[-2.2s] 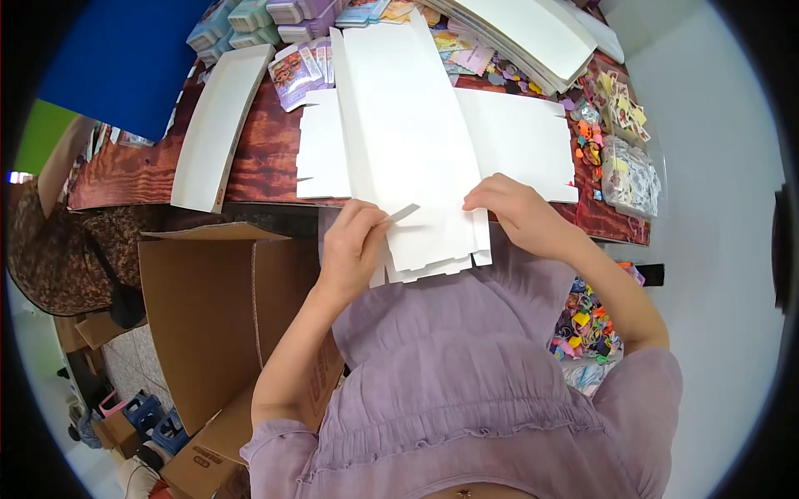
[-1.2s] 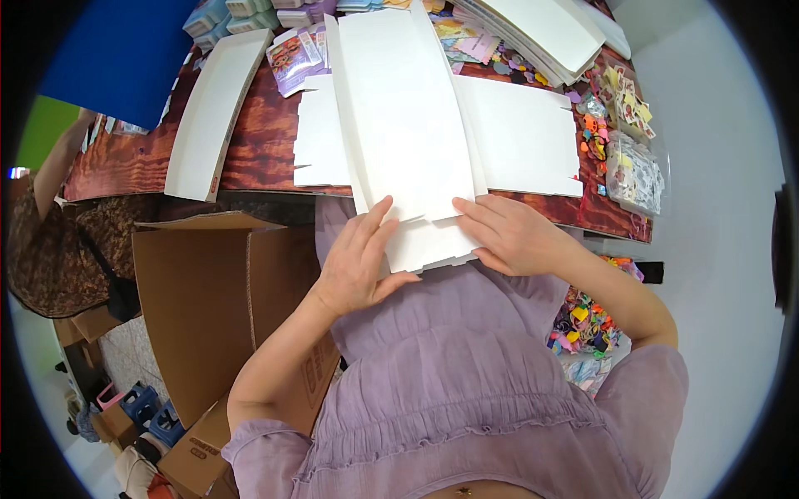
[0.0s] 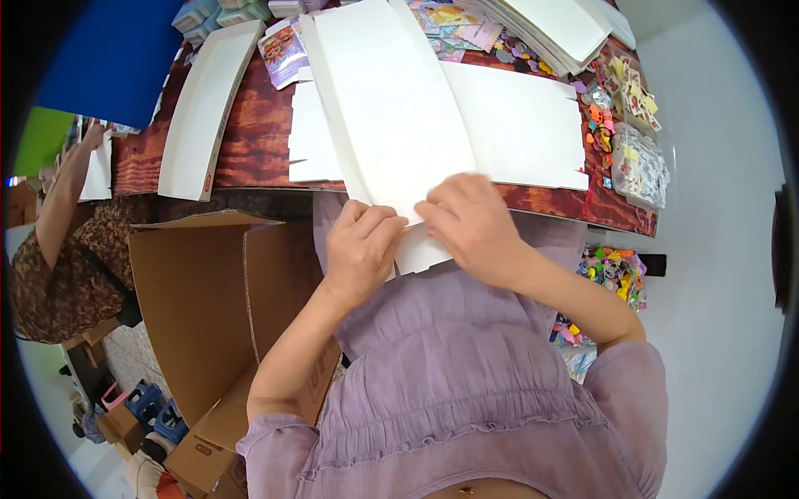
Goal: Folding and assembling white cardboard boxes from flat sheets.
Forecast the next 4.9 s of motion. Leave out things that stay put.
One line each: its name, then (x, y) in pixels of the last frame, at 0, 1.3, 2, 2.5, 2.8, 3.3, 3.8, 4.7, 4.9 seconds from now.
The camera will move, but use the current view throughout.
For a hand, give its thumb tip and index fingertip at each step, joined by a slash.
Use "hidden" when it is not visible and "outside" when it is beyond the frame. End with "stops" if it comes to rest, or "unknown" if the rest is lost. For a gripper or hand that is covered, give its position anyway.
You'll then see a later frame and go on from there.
white cardboard tray box: (388, 110) (390, 114) (376, 121) (377, 124) (405, 123) (404, 130) (406, 138) (425, 159) (427, 165)
left hand: (398, 228)/(402, 219) (411, 243)/(404, 238) (356, 227)/(379, 222) (365, 217)/(387, 210) (377, 217)/(403, 214) (378, 232)/(385, 245) (331, 56)/(317, 52) (353, 66)/(344, 53) (370, 69)/(373, 61)
right hand: (438, 227)/(430, 216) (476, 212)/(468, 220) (448, 227)/(438, 231) (430, 241)/(420, 240) (429, 251)/(419, 249) (431, 292)/(429, 281) (425, 41)/(430, 28) (439, 50)/(437, 32) (438, 69)/(435, 57)

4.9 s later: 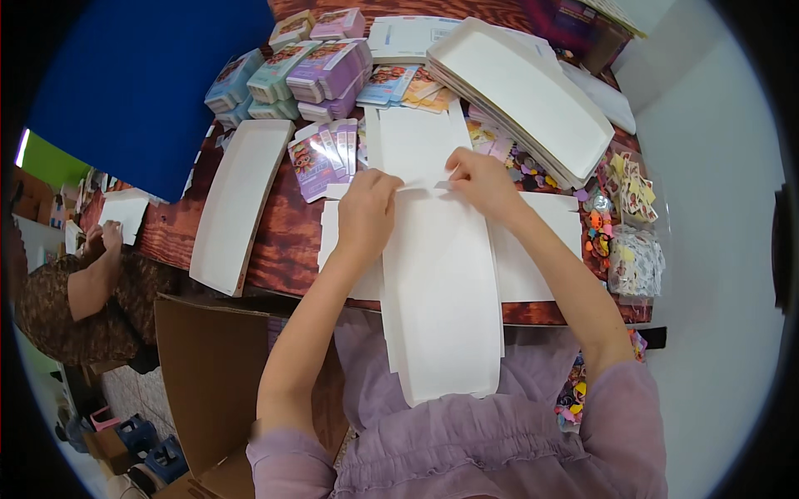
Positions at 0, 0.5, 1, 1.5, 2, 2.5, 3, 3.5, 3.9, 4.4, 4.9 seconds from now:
white cardboard tray box: (441, 281) (442, 285) (443, 289) (441, 290) (442, 289) (443, 291) (443, 296) (443, 293) (442, 295) (442, 294) (430, 246)
left hand: (393, 189)/(396, 180) (393, 182)/(392, 176) (398, 188)/(401, 158) (399, 184)/(393, 161) (394, 186)/(387, 193) (402, 195)/(392, 191) (408, 203)/(403, 194) (399, 197)/(401, 191) (404, 203)/(405, 195) (400, 200)/(405, 192) (354, 146)/(345, 145)
right hand: (455, 186)/(452, 173) (448, 193)/(442, 188) (449, 187)/(426, 150) (467, 188)/(471, 188) (462, 185)/(463, 182) (455, 183)/(454, 174) (450, 205)/(455, 196) (451, 191)/(447, 188) (445, 195)/(441, 192) (443, 197)/(439, 192) (471, 271)/(476, 222)

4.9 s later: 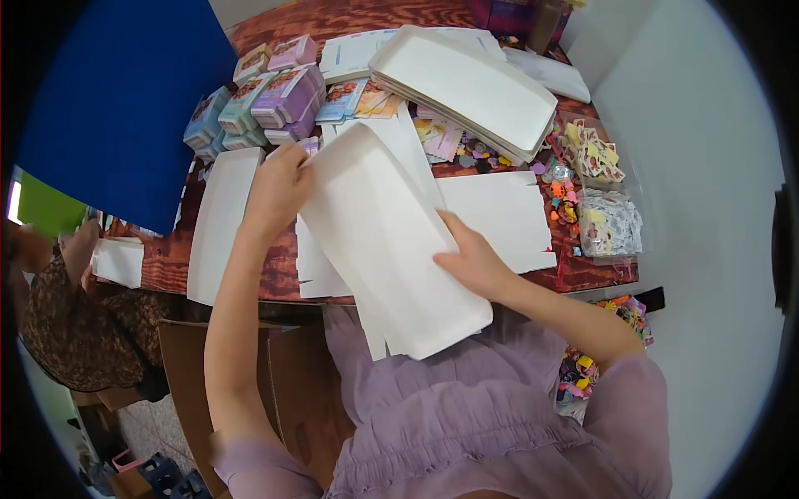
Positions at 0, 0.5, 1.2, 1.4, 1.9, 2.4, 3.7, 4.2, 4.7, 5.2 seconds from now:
white cardboard tray box: (390, 240) (426, 59) (462, 70) (476, 81) (465, 90) (478, 113) stops
left hand: (309, 163)/(303, 163) (310, 69)/(297, 50) (312, 209)/(318, 196) (313, 222)/(320, 209) (328, 255)/(329, 242) (380, 314)/(352, 285) (403, 341)/(399, 333) (396, 326)/(395, 322) (405, 350)/(400, 327) (403, 333)/(404, 322)
right hand: (433, 257)/(431, 211) (487, 45)/(492, 45) (499, 58)/(499, 51) (515, 64)/(511, 55) (500, 73)/(507, 56) (441, 276)/(447, 232) (472, 311)/(473, 304) (472, 324)/(455, 311) (457, 316)/(452, 307) (449, 309)/(456, 308)

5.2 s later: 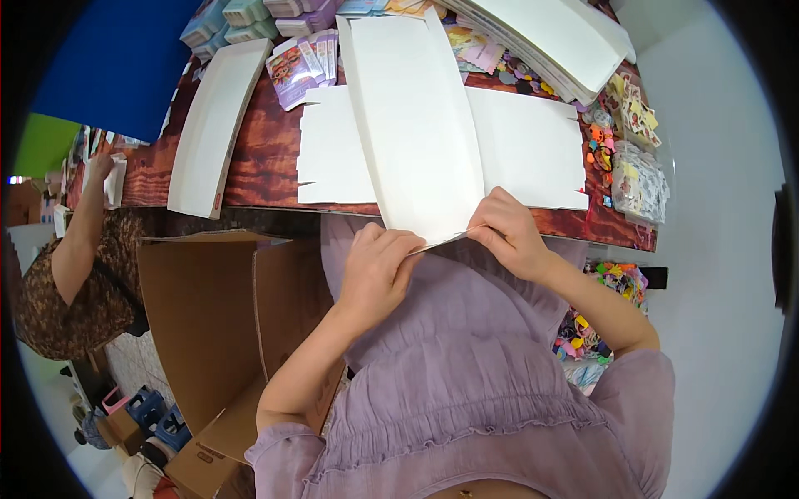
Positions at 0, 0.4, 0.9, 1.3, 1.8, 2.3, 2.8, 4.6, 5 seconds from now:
white cardboard tray box: (413, 127) (411, 124) (412, 124) (411, 122) (410, 122) (413, 125) (419, 129) (443, 194) (443, 198)
left hand: (415, 255)/(419, 242) (408, 230)/(401, 215) (405, 249)/(413, 239) (405, 246)/(410, 244) (409, 247)/(409, 241) (413, 249)/(412, 242) (417, 258)/(414, 251) (381, 105)/(384, 96) (385, 107)/(388, 102)
right hand: (471, 233)/(478, 234) (465, 216)/(463, 212) (456, 236)/(455, 230) (452, 229)/(444, 231) (474, 223)/(471, 228) (480, 236)/(474, 238) (478, 247)/(470, 242) (456, 89)/(451, 84) (450, 95)/(449, 92)

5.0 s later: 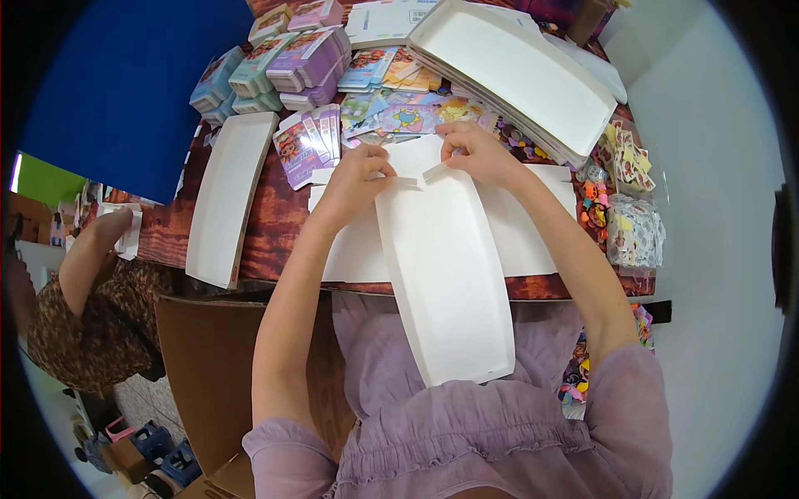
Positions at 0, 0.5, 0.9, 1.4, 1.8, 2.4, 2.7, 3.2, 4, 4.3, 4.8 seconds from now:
white cardboard tray box: (444, 271) (444, 270) (444, 273) (449, 275) (446, 276) (449, 276) (450, 275) (441, 270) (505, 48) (502, 52) (512, 63)
left hand: (387, 183)/(390, 177) (392, 178)/(392, 173) (383, 177)/(385, 167) (389, 174)/(392, 157) (390, 182)/(392, 171) (392, 188)/(397, 181) (392, 185)/(396, 177) (382, 184)/(383, 178) (377, 129)/(354, 88) (343, 224)/(343, 202) (383, 274)/(385, 246)
right hand: (449, 167)/(447, 164) (445, 162)/(443, 159) (452, 181)/(439, 167) (435, 172)/(443, 169) (433, 175)/(425, 166) (444, 174)/(438, 169) (442, 174)/(434, 167) (449, 199)/(443, 161) (553, 35)/(539, 16) (543, 40)/(539, 28) (557, 62)/(544, 41)

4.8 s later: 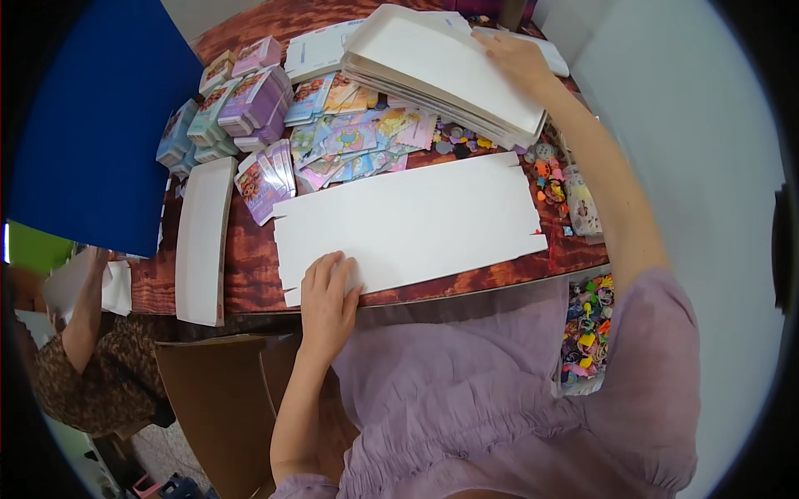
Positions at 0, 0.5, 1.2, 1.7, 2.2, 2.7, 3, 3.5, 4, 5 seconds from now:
white cardboard tray box: (447, 65) (443, 68) (459, 81) stops
left hand: (354, 289)/(350, 262) (372, 295)/(365, 264) (386, 287)/(387, 268) (405, 282)/(407, 264) (399, 278)/(406, 265) (402, 250)/(405, 226) unknown
right hand: (491, 53)/(474, 36) (494, 66)/(491, 39) (482, 268)/(471, 255) (482, 272)/(470, 253) (461, 270)/(456, 259) (441, 250)/(433, 233) (442, 230)/(419, 204) (441, 233)/(414, 207) (443, 261)/(441, 245) (445, 216)/(426, 196)

